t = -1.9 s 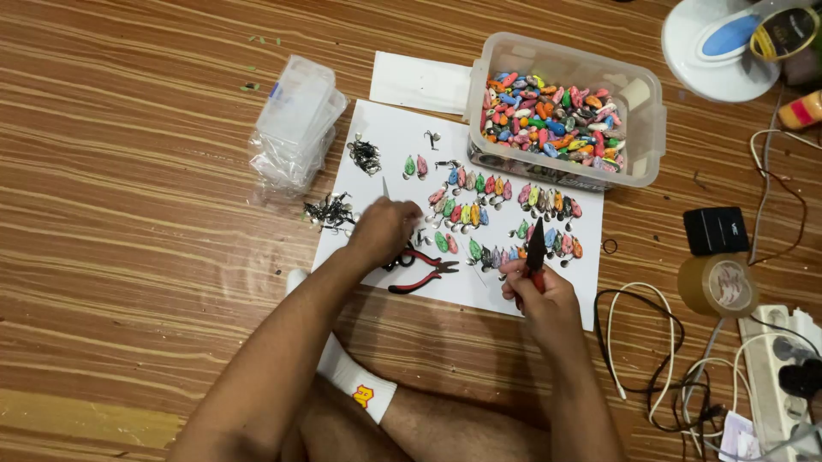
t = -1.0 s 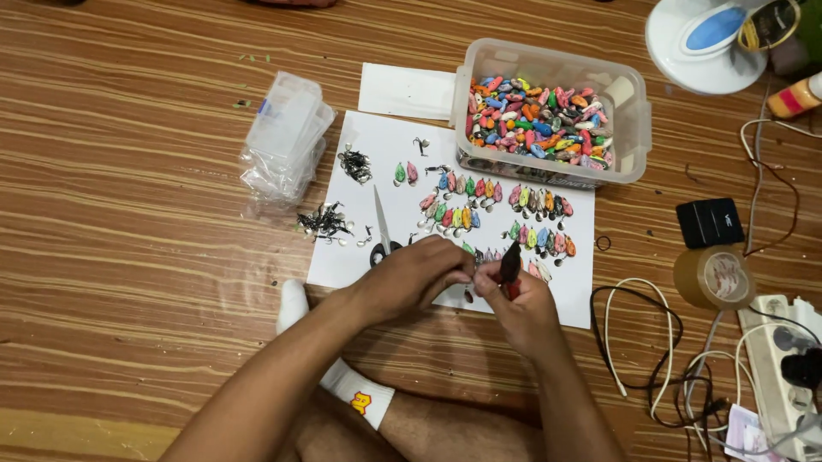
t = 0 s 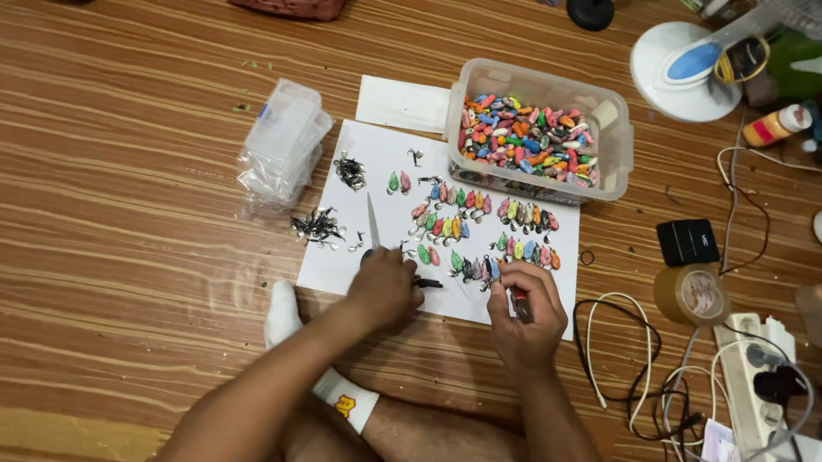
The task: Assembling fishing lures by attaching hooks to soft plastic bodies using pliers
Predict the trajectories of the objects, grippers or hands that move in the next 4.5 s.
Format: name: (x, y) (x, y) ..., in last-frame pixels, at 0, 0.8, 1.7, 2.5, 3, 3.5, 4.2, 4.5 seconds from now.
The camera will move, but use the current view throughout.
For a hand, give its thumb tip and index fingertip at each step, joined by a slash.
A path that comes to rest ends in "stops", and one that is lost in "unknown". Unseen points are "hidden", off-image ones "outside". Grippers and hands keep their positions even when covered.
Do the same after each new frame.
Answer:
long-nose pliers with red handles: (520, 303) (504, 316) (493, 282) (443, 297) (443, 292) (448, 289) (435, 292) (435, 291)
small pliers with red and black handles: (424, 282) (428, 273) (413, 257) (395, 236) stops
black fishing hook with spinner blade: (492, 281) (464, 279) (447, 267) (427, 239) stops
left hand: (418, 289)/(407, 274) (417, 284)/(417, 281) (414, 265)/(403, 261) (408, 244)/(383, 243) (414, 238)/(381, 240) (413, 232)/(377, 244) (413, 234)/(380, 243) (416, 232)/(385, 243)
right hand: (499, 280)/(500, 284) (469, 299)/(477, 298) (458, 284)/(466, 285) (443, 309)/(448, 253) (437, 312)/(443, 252) (431, 312)/(447, 242) (430, 303)/(446, 250) (432, 298)/(449, 248)

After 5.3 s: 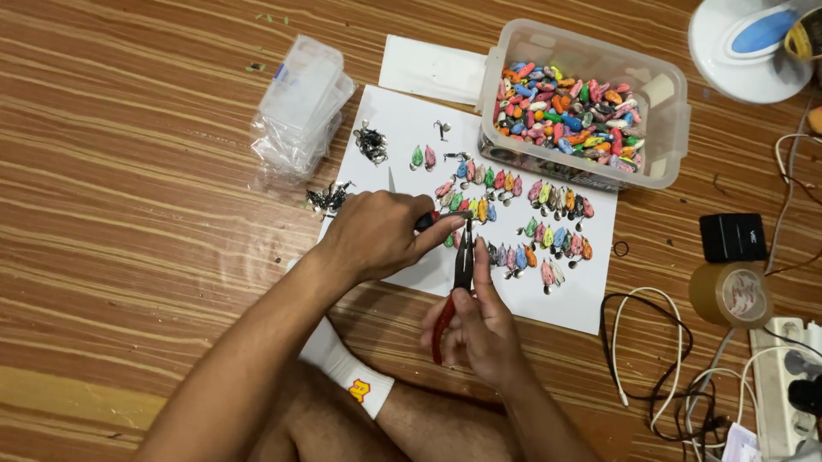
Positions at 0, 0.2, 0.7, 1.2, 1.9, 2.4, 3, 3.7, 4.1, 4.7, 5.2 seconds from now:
long-nose pliers with red handles: (461, 284) (460, 298) (458, 285) (467, 283) (505, 271) (519, 260) (546, 244) (540, 250) (538, 273) (523, 284) (511, 286)
small pliers with red and black handles: (428, 219) (427, 214) (430, 217) (430, 220) (429, 217) (437, 223) (404, 202) stops
black fishing hook with spinner blade: (467, 221) (465, 221) (467, 221) (471, 219) (468, 220) (479, 233) (500, 252) (500, 264) (480, 250) (481, 258) (469, 256)
left hand: (454, 222)/(419, 228) (453, 217)/(414, 223) (454, 222)/(416, 225) (457, 224)/(423, 233) (451, 218)/(419, 227) (462, 225)/(429, 234) (405, 217)/(396, 190) (483, 277)/(479, 268) (473, 260)/(492, 235) (475, 262)/(495, 244) (467, 265)/(488, 253)
right hand: (463, 290)/(482, 238) (457, 310)/(483, 252) (454, 295)/(480, 240) (472, 287)/(476, 237) (485, 278)/(483, 253) (490, 247)/(485, 244) (527, 244)/(518, 241) (515, 263)/(504, 261) (534, 287)/(524, 255) (527, 301)/(509, 273) (508, 300)/(495, 281)

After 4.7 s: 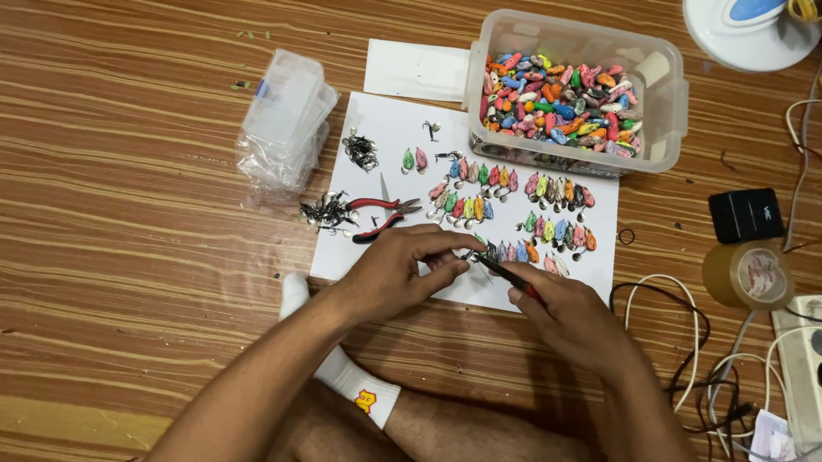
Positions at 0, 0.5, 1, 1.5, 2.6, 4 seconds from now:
long-nose pliers with red handles: (518, 281) (506, 283) (492, 287) (520, 258) (548, 262) (525, 249)
black fishing hook with spinner blade: (470, 258) (459, 257) (453, 253) (479, 257) (485, 251) (472, 244)
left hand: (460, 264)/(479, 244) (453, 267)/(475, 252) (443, 263)/(462, 253) (454, 260)/(458, 252) (479, 238)/(489, 223) (467, 231)/(474, 210)
right hand: (523, 297)/(503, 270) (504, 298)/(489, 280) (493, 309)/(487, 306) (487, 267)/(487, 252) (491, 262)/(498, 256) (506, 261)/(496, 254)

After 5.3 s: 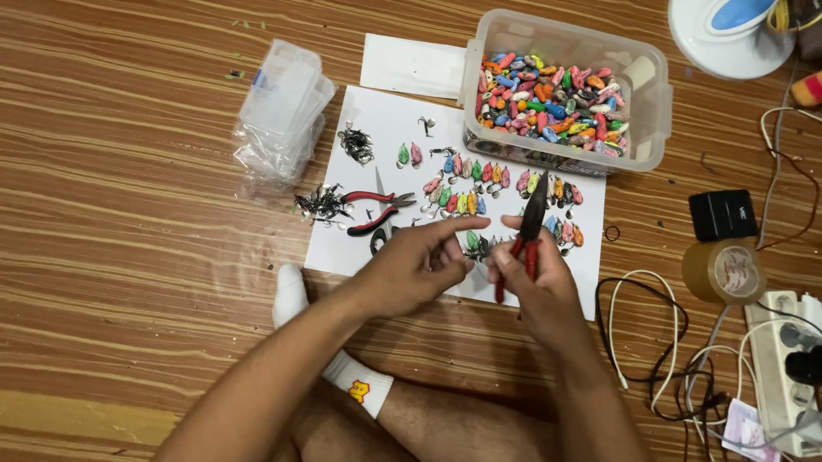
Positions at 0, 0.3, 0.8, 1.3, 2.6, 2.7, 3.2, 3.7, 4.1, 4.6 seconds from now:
long-nose pliers with red handles: (528, 231) (533, 264) (516, 277) (508, 274) (434, 276) (431, 272) (451, 278) stops
black fishing hook with spinner blade: (475, 257) (463, 249) (467, 252) (462, 250) (433, 214) (431, 211) (408, 215) (416, 220) (422, 229) hidden
thin threading wire: hidden (481, 271) hidden hidden hidden hidden hidden hidden (492, 249) (494, 222)
left hand: (464, 269)/(479, 230) (459, 261)/(476, 237) (460, 260)/(480, 239) (457, 262)/(478, 241) (434, 225)/(421, 199) (430, 226)/(419, 212) (398, 214)/(403, 201) (409, 218)/(415, 206) (429, 233)/(424, 200) (463, 231)/(469, 215)
right hand: (501, 252)/(499, 224) (531, 287)/(520, 255) (518, 295)/(498, 270) (506, 290)/(494, 267) (448, 295)/(443, 270) (443, 289)/(443, 265) (466, 260)/(466, 251) (467, 251)/(477, 255) (502, 245)/(499, 244) (569, 244)/(555, 236)

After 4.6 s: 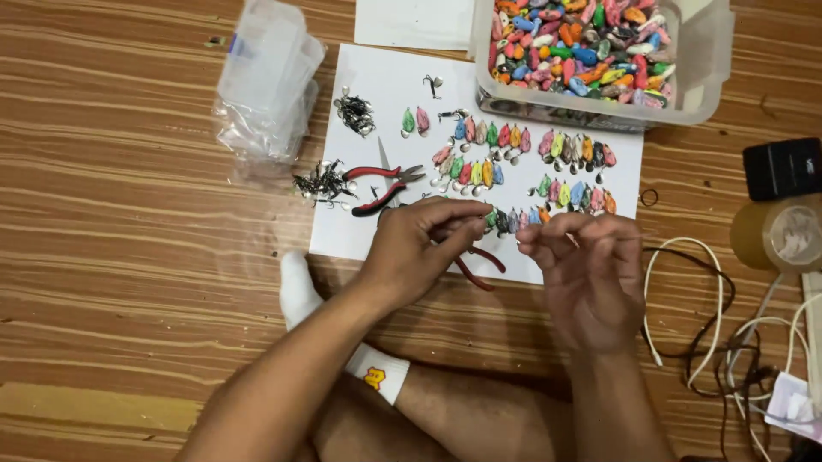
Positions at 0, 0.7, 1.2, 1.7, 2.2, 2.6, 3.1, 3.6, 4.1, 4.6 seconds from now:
coral pink soft lure body: hidden hidden hidden hidden hidden hidden hidden (516, 222) (505, 216) (489, 207)
thin threading wire: (514, 234) (510, 226) (507, 220) (500, 229) (502, 222) (537, 215) (621, 194) (567, 210) (522, 223) (505, 236)
left hand: (478, 230)/(485, 210) (492, 248)/(493, 181) (494, 227)/(494, 214) (493, 225)/(496, 232) (502, 230)/(498, 221) (473, 211)/(478, 194) (456, 224)/(456, 205) (496, 227)/(498, 206) (488, 211)/(504, 178) (466, 202)/(496, 175)
right hand: (609, 243)/(591, 231) (514, 243)/(504, 241) (515, 227)/(514, 215) (510, 236)/(506, 227) (517, 235)/(509, 218) (583, 239)/(587, 233) (619, 215)/(624, 208) (576, 230)/(576, 219) (526, 246)/(533, 228) (511, 265)/(518, 251)

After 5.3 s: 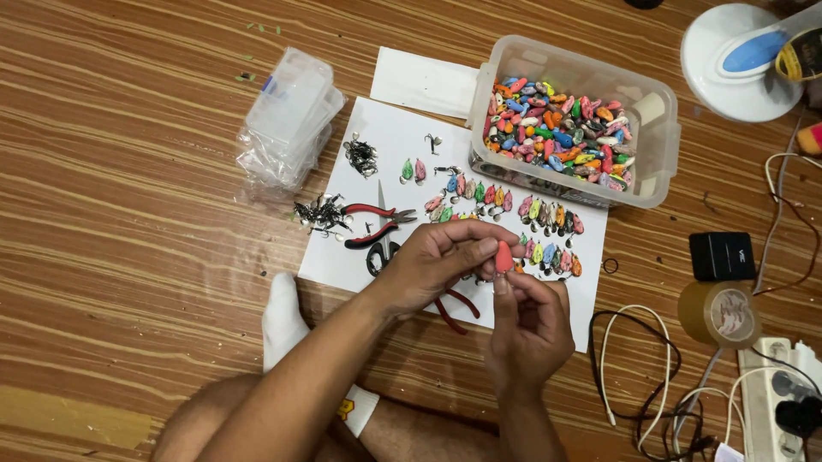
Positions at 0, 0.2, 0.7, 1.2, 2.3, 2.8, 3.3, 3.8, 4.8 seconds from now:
black fishing hook with spinner blade: hidden hidden hidden hidden hidden (468, 260) (466, 266) (464, 273) (462, 277)
coral pink soft lure body: (503, 258) (504, 260) (498, 265) (490, 251) (498, 251) (493, 264) (488, 274) stops
thin threading wire: (502, 277) (503, 279) (496, 276) (489, 273) hidden (504, 261) (504, 266) (505, 272) (513, 274)
left hand: (488, 248)/(511, 243) (488, 252)/(512, 244) (488, 255)/(506, 252) (481, 248)/(496, 236) (500, 264)/(504, 242) (474, 259)/(477, 251) (487, 282)/(491, 266) (492, 276)/(493, 270) (494, 279)/(497, 272)
right hand: (500, 286)/(509, 280) (501, 286)/(509, 282) (496, 287)/(501, 285) (485, 289)/(496, 273) (496, 276)/(500, 267) (555, 269)/(559, 265) (503, 281)/(501, 276) (516, 278)/(514, 273) (527, 280)/(527, 280)

